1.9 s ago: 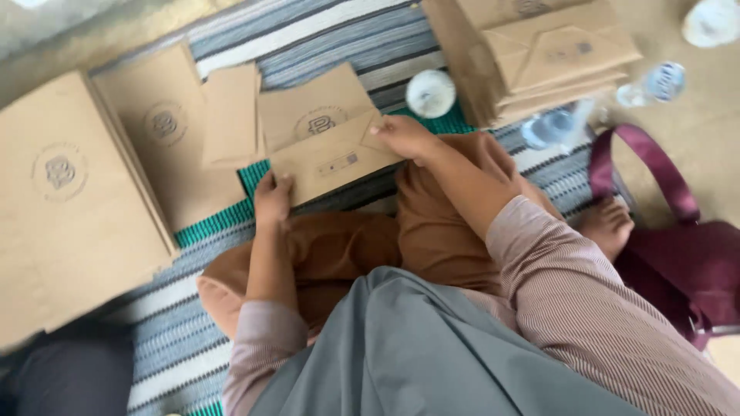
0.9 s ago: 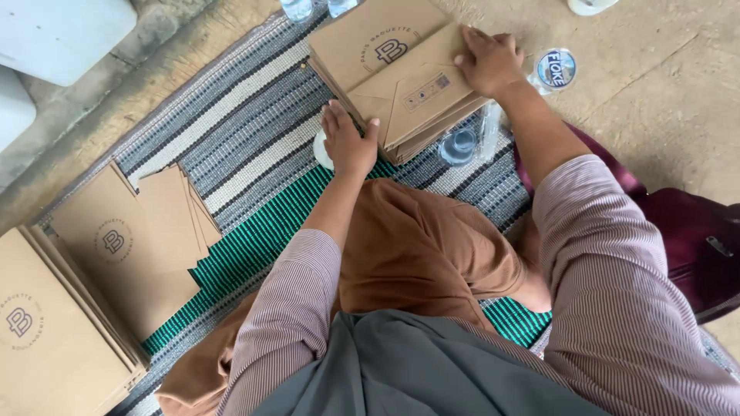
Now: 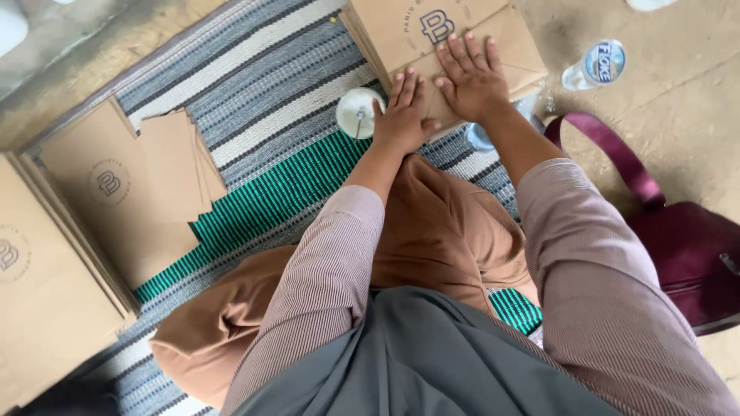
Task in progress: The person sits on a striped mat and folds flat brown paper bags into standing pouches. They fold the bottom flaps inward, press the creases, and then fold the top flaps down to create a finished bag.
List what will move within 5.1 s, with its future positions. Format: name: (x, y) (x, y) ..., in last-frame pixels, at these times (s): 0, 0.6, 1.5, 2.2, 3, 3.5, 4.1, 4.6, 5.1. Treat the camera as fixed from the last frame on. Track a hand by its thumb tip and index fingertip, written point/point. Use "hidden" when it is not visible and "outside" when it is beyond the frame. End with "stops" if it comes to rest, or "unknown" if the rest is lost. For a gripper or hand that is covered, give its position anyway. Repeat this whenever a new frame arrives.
brown paper bag with folded bottom: (445, 40) (433, 57) stops
brown paper bag with open ends: (118, 199) (118, 199) (141, 211) (142, 207) (134, 242) (128, 241) (236, 148) (249, 187) (257, 167)
left hand: (441, 122)/(422, 77) (249, 215)/(237, 202) (174, 255)/(179, 272) (166, 259)/(175, 270) (157, 293)/(173, 267) (156, 290)/(67, 357) (262, 226)/(247, 219) (287, 262)/(227, 198) (234, 212)/(224, 197)
right hand: (435, 77)/(438, 45) (373, 60)/(361, 47) (196, 248)/(188, 250) (191, 212)/(192, 220) (117, 253)/(124, 252) unknown

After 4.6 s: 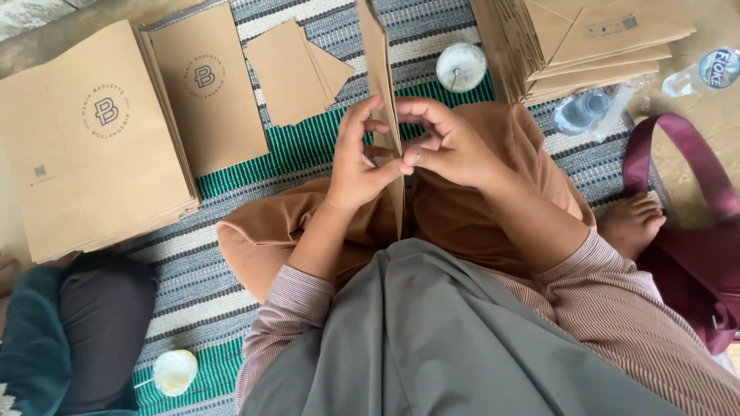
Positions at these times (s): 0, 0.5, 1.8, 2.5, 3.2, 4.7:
brown paper bag with open ends: (384, 98) (372, 95) (386, 90) (369, 104) (353, 106) (354, 117)
left hand: (413, 168)/(374, 96) (339, 132)/(335, 114) (424, 142)/(436, 135) (418, 149)/(402, 137) (328, 129)/(290, 51) (366, 178)/(338, 110)
right hand: (407, 154)/(400, 102) (420, 108)/(418, 104) (349, 85)/(352, 90) (294, 98)/(321, 101) (389, 119)/(353, 79) (382, 162)/(377, 109)

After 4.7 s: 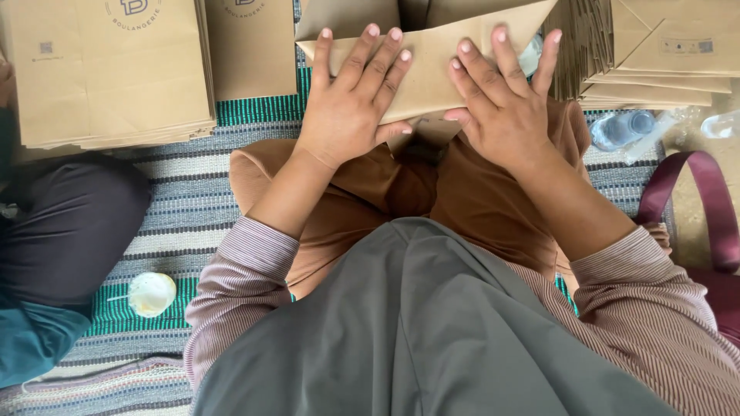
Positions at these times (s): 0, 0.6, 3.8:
brown paper bag with open ends: (425, 64) (427, 68) (408, 37)
left hand: (421, 132)/(409, 52) (436, 111)/(434, 85) (380, 52)/(393, 29)
right hand: (441, 119)/(449, 62) (450, 101)/(438, 87) (453, 40)/(437, 25)

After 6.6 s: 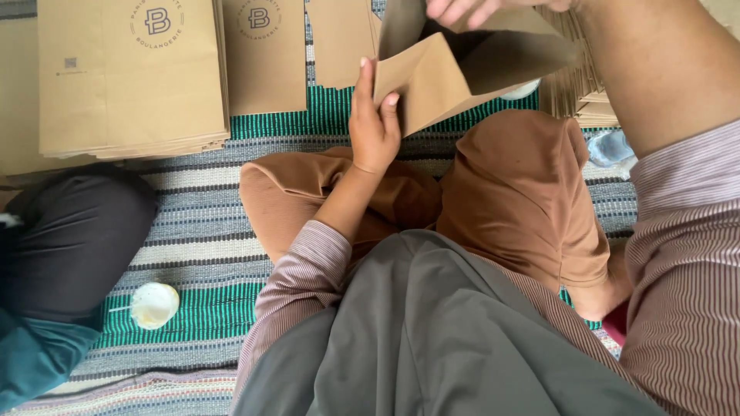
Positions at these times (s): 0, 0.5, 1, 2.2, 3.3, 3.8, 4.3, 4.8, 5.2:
brown paper bag with open ends: (457, 64) (395, 60) (395, 59) (407, 79) (416, 78) (417, 77) (415, 76) (417, 73) (408, 76)
left hand: (391, 98)/(364, 63) (346, 86)/(309, 63) (367, 93)/(327, 72) (464, 152)/(457, 119) (386, 93)/(387, 26) (399, 142)/(398, 64) (403, 123)/(398, 81) (403, 129)/(393, 77) (398, 111)/(386, 82)

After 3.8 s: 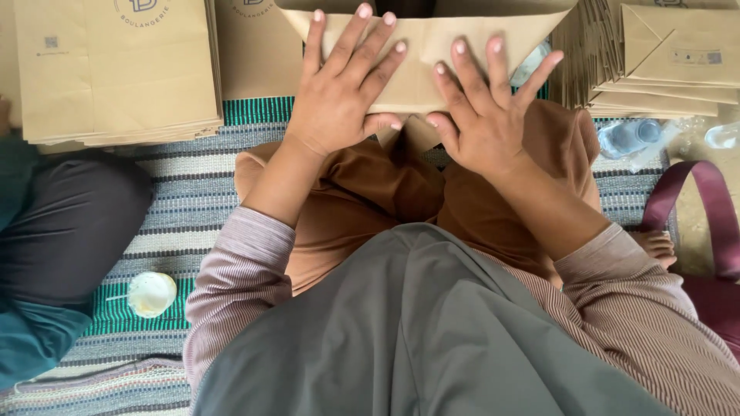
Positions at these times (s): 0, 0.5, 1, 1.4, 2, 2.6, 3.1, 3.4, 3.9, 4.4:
brown paper bag with open ends: (425, 58) (423, 56) (425, 53) (415, 56) (423, 59) (428, 58) (396, 46) (382, 36) (377, 43) (447, 64)
left hand: (405, 131)/(406, 43) (408, 108)/(404, 61) (408, 115)/(399, 57) (404, 94)/(391, 62) (419, 95)/(421, 85) (410, 98)/(413, 89) (380, 92)/(377, 36) (414, 99)/(393, 49) (404, 93)/(409, 71) (443, 132)/(457, 114)
right hand: (428, 120)/(433, 65) (435, 100)/(442, 76) (454, 104)/(472, 43) (445, 95)/(442, 69) (428, 104)/(435, 87) (437, 137)/(436, 60) (479, 22)/(464, 19) (449, 45)/(442, 23) (417, 78)/(429, 70) outside

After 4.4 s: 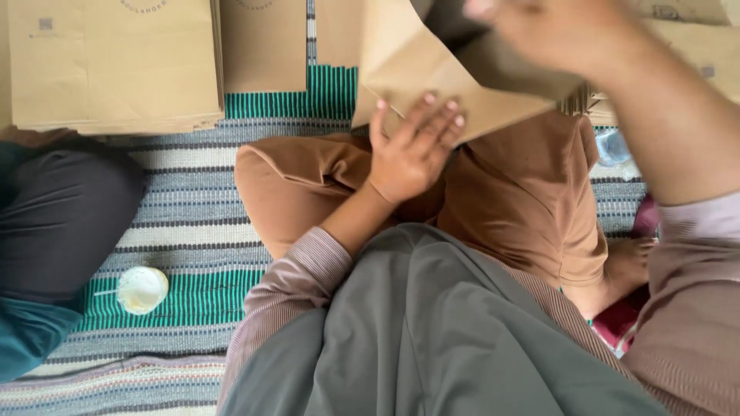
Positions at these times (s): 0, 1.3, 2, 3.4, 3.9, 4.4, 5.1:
brown paper bag with open ends: (457, 69) (467, 102) (481, 101) (484, 83) (478, 50) (432, 26) outside
left hand: (450, 136)/(464, 119) (418, 105)/(400, 65) (408, 105)/(415, 96) (380, 74)/(392, 72) (336, 67)/(359, 68) outside/(323, 1) (444, 3)/outside
right hand: (473, 5)/(483, 5) (429, 57)/(403, 21) (412, 77)/(410, 91) unknown

